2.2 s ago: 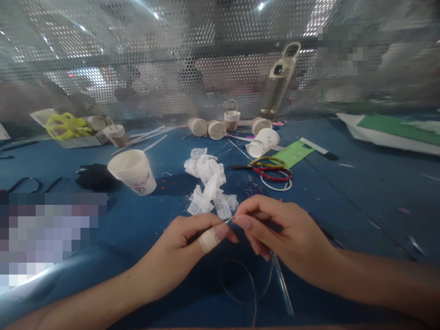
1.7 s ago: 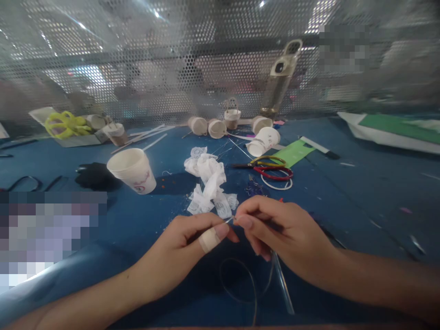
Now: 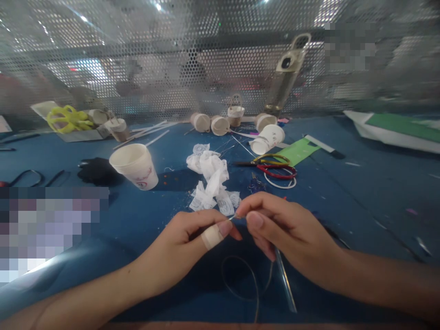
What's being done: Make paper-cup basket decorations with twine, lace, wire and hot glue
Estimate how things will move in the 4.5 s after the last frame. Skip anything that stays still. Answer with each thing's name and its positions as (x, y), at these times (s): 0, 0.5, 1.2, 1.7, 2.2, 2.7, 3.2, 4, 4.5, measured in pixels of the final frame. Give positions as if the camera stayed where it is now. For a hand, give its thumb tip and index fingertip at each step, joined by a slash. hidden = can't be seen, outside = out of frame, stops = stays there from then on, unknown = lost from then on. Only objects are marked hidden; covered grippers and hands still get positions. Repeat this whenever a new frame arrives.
thin silver wire: (231, 218) (232, 218) (233, 219) (233, 219) (233, 220) (234, 225) (233, 227) (232, 230) (232, 231)
length of jute twine: (256, 282) (255, 282) (253, 287) (254, 289) (254, 289) (252, 289) (251, 289) (249, 288) (247, 288)
left hand: (233, 223)/(237, 243) (232, 224)/(237, 244) (233, 227)/(237, 247) (232, 227)/(238, 244) (231, 228)/(236, 247) (232, 232)/(237, 250) (233, 234)/(239, 252) (233, 236)/(233, 258) (234, 238)/(232, 262)
right hand: (242, 214)/(240, 222) (240, 217)/(246, 222) (241, 217)/(246, 226) (240, 222)/(245, 233) (240, 224)/(244, 233) (238, 223)/(243, 234) (239, 224)/(245, 237) (245, 228)/(237, 235) (244, 230)/(237, 235)

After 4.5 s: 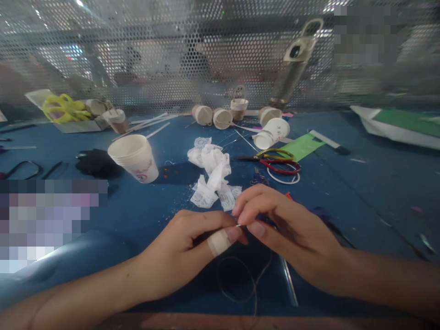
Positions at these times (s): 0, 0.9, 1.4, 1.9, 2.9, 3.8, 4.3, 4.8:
thin silver wire: (237, 225) (238, 225) (244, 231) (244, 230) (256, 253) (255, 254) (251, 236) (250, 230)
left hand: (239, 233)/(236, 256) (238, 232)/(244, 253) (245, 234)/(255, 263) (246, 236)/(248, 246) (254, 253)/(269, 275) (255, 259)/(270, 284) (246, 238)/(251, 259) (245, 235)/(251, 260)
right hand: (251, 224)/(244, 230) (247, 222)/(241, 227) (251, 230)/(247, 232) (258, 225)/(255, 229) (275, 264)/(268, 255) (273, 265)/(266, 259) (268, 235)/(261, 230) (259, 229)/(253, 215)

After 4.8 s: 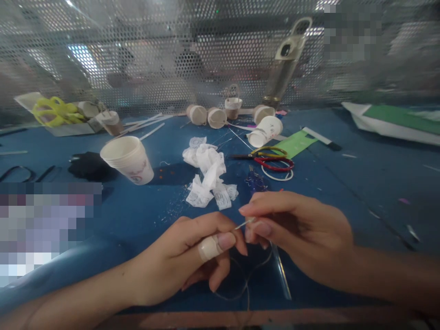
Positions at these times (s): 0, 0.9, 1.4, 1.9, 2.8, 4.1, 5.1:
thin silver wire: (239, 226) (239, 224) (234, 218) (236, 216) (240, 224) stops
left hand: (234, 232)/(242, 256) (232, 228)/(242, 257) (234, 220)/(232, 234) (227, 213)/(223, 234) (227, 223)/(231, 246) (232, 230)/(233, 250) (235, 239)/(239, 252)
right hand: (247, 226)/(240, 212) (247, 222)/(246, 217) (248, 205)/(248, 209) (248, 209)/(249, 208) (255, 216)/(250, 212) (255, 213)/(253, 211) (253, 203)/(254, 206)

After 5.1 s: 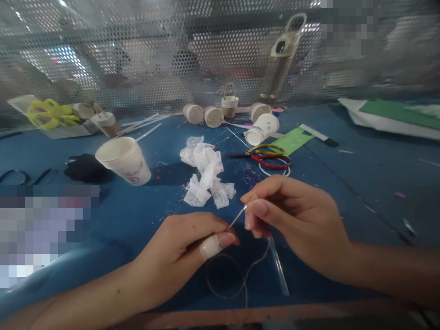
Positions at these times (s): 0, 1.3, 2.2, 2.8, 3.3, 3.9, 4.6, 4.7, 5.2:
thin silver wire: (234, 221) (241, 232) (244, 248) (241, 247) (244, 265) (243, 278) (244, 278) (243, 280) (254, 282)
length of jute twine: (245, 280) (250, 285) (258, 269) (258, 265) (261, 272) (248, 289) (245, 290) stops
left hand: (231, 237)/(235, 250) (246, 254)/(241, 268) (254, 287)/(245, 315) (249, 269)/(239, 297) (257, 294)/(240, 325) (226, 236)/(224, 230) (226, 230)/(221, 230) (223, 232)/(223, 230) (220, 232)/(233, 229)
right hand: (247, 201)/(247, 203) (253, 201)/(257, 208) (256, 209)/(260, 214) (254, 197)/(256, 211) (250, 203)/(248, 217) (225, 238)/(234, 240) (222, 247)/(239, 248) (224, 242)/(238, 246) (226, 230)/(230, 238)

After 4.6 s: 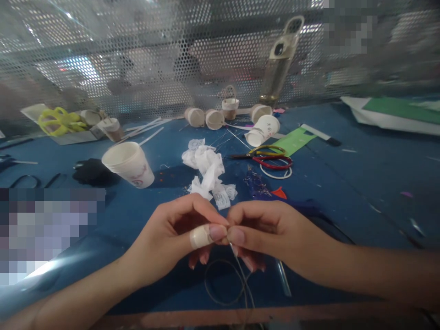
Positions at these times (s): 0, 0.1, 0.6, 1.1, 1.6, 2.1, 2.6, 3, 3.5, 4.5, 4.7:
thin silver wire: (243, 275) (241, 278) (251, 279) (255, 273) (271, 273) (270, 270) (304, 274) (295, 277) (308, 232) (286, 213) (285, 211)
length of jute twine: (243, 287) (243, 288) (244, 290) (241, 290) (243, 290) (242, 291) (240, 293) stops
left hand: (225, 230)/(221, 230) (223, 232)/(222, 230) (220, 232)/(232, 229) (225, 232)/(223, 229) (226, 233)/(221, 232) (224, 226)/(218, 228) (223, 222)/(218, 228) (224, 226)/(220, 232) (225, 225)/(220, 228) (220, 230)/(223, 229) (221, 235)/(225, 234)
right hand: (221, 246)/(238, 248) (223, 241)/(237, 245) (225, 230)/(230, 238) (224, 235)/(237, 245) (226, 236)/(236, 247) (227, 234)/(232, 231) (226, 237)/(228, 232) (226, 236)/(225, 236) (230, 231)/(230, 241) (228, 231)/(232, 241) (229, 230)/(235, 247)

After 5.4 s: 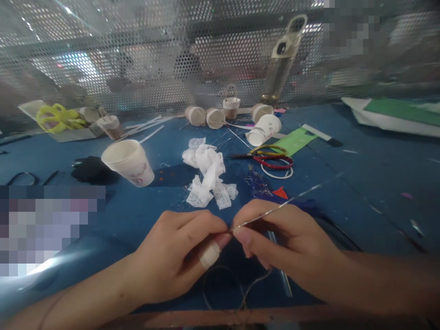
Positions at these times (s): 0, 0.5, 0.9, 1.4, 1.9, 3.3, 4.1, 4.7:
thin silver wire: (285, 204) (256, 204) (234, 243) (216, 229) (210, 222) (211, 222) (230, 202) (263, 185)
length of jute twine: (245, 295) (242, 297) (226, 315) (239, 300) (238, 298) (237, 300) (234, 298) (234, 292)
left hand: (220, 239)/(226, 245) (223, 220)/(220, 226) (246, 256)/(241, 258) (224, 214)/(211, 227) (217, 207)/(204, 218) (219, 212)/(206, 226) (223, 211)/(215, 230) (232, 232)/(228, 249)
right hand: (235, 229)/(244, 251) (230, 262)/(241, 266) outside (219, 274)/(231, 284) (220, 261)/(229, 275) (214, 270)/(221, 271) (218, 258)/(230, 252) (229, 225)/(233, 232)

